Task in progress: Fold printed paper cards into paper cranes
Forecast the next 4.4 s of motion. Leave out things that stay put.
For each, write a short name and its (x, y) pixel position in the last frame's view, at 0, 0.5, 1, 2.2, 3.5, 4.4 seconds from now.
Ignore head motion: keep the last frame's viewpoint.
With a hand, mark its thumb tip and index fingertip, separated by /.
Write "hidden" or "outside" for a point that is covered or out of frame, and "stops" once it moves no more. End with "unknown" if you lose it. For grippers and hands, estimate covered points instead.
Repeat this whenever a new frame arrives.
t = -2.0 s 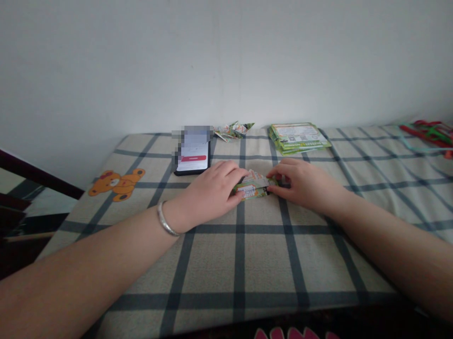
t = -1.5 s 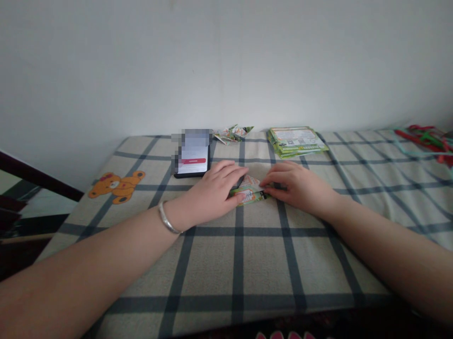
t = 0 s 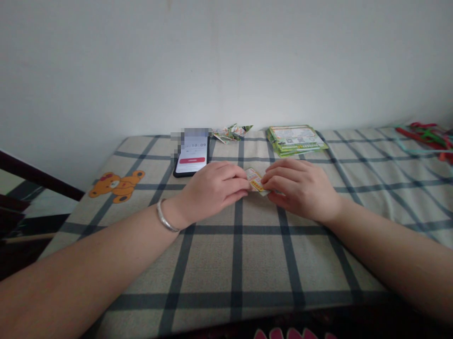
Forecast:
partly folded printed paper card: (256, 182) (251, 190) (250, 193) (252, 189) (248, 185) (248, 185)
left hand: (246, 191)/(248, 188) (243, 194)/(244, 194) (242, 192)/(247, 195) (242, 203)/(241, 197) (244, 190)/(240, 192) (240, 189)/(245, 186)
right hand: (269, 191)/(266, 189) (258, 205)/(254, 199) (263, 195)/(254, 194) (263, 205)/(263, 198) (257, 186)/(261, 190) (257, 187)/(259, 188)

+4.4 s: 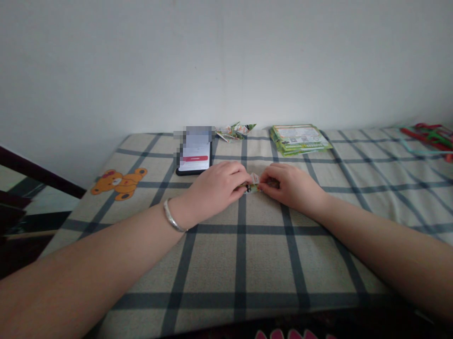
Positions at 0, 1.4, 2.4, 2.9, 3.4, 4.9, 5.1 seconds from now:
left hand: (245, 188)/(250, 184) (242, 193)/(252, 189) (235, 187)/(238, 196) (237, 192)/(245, 193) stops
right hand: (263, 185)/(265, 187) (266, 190)/(259, 192) (267, 191)/(260, 192) (266, 191)/(258, 192) (274, 189)/(266, 192) (296, 184)/(288, 191) (293, 176)/(286, 179)

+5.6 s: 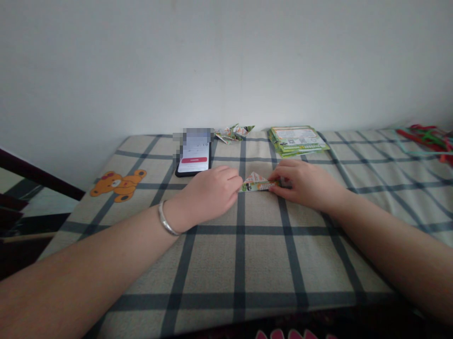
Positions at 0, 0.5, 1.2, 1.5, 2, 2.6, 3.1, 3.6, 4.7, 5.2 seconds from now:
left hand: (235, 190)/(234, 193) (241, 191)/(250, 169) (242, 188)/(258, 165) (245, 188)/(264, 170) (246, 190)/(250, 186) (246, 183)/(243, 187) (245, 182)/(243, 187) (246, 182)/(245, 188) (250, 189)/(245, 193) (250, 188)/(247, 191)
right hand: (271, 187)/(272, 184) (264, 191)/(266, 188) (262, 192)/(263, 189) (264, 191)/(265, 192) (264, 185)/(264, 187) (260, 186)/(262, 185) (267, 183)/(262, 181) (267, 184)/(261, 181) (262, 186)/(262, 187) (259, 186)/(262, 187)

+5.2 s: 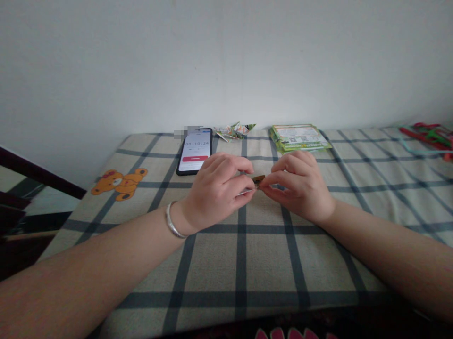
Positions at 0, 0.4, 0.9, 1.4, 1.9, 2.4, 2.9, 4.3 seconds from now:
partly folded printed paper card: (256, 180) (257, 180) (256, 181) (257, 179) (256, 180) (251, 178) (254, 171) (243, 176)
left hand: (253, 187)/(249, 189) (252, 187)/(251, 189) (251, 185)/(252, 188) (250, 185)/(250, 184) (253, 186)/(252, 185) (244, 181)/(245, 177) (235, 182)/(243, 168) (241, 186)/(250, 181)
right hand: (261, 184)/(264, 186) (262, 182)/(264, 186) (262, 185)/(267, 186) (264, 182)/(267, 183) (262, 182)/(260, 182) (267, 179)/(265, 180) (274, 170)/(272, 171) (257, 190)/(253, 180)

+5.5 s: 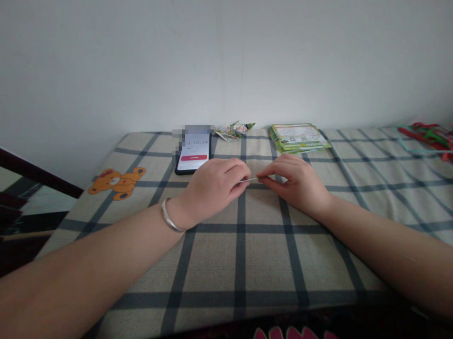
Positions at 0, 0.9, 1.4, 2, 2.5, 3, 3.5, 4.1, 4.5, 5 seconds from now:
partly folded printed paper card: (251, 179) (254, 174) (257, 175) (258, 179) (256, 178) (256, 177) (255, 182) (250, 175) stops
left hand: (246, 181)/(247, 179) (246, 180)/(246, 178) (250, 181)/(246, 183) (251, 183)/(247, 186) (249, 181)/(243, 186) (249, 181)/(243, 185) (252, 183)/(248, 181) (246, 179)/(247, 172) (242, 177)/(243, 163) (243, 180)/(243, 171)
right hand: (262, 178)/(259, 179) (266, 177)/(262, 175) (265, 178)/(264, 177) (266, 181)/(263, 183) (263, 179)/(265, 181) (265, 178)/(267, 182) (259, 183)/(260, 181) (266, 180)/(267, 183) (272, 174)/(274, 178) (271, 176)/(273, 179)

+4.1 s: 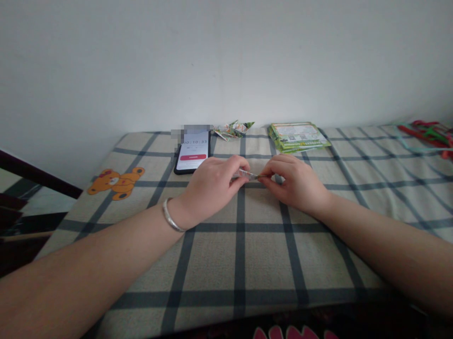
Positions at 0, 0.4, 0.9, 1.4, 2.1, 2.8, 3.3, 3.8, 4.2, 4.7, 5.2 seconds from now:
partly folded printed paper card: (248, 173) (252, 168) (250, 171) (248, 180) (248, 180) (250, 182) (250, 184) (249, 184) (248, 183) (249, 179) (247, 173)
left hand: (245, 178)/(245, 170) (241, 176)/(242, 162) (241, 179)/(241, 169) (247, 181)/(245, 182) (247, 179)/(246, 183) (248, 179)/(246, 184) (251, 182)/(249, 187) (251, 182)/(250, 188) (249, 181)/(248, 187) (249, 177)/(247, 182) (242, 175)/(250, 171)
right hand: (264, 179)/(266, 182) (271, 173)/(272, 176) (270, 175)/(272, 178) (261, 181)/(264, 185) (262, 175)/(260, 184) (259, 183)/(259, 183) (264, 183)/(265, 187) (264, 185)/(264, 188) (266, 183)/(267, 186) (267, 181)/(265, 182) (269, 170)/(266, 171)

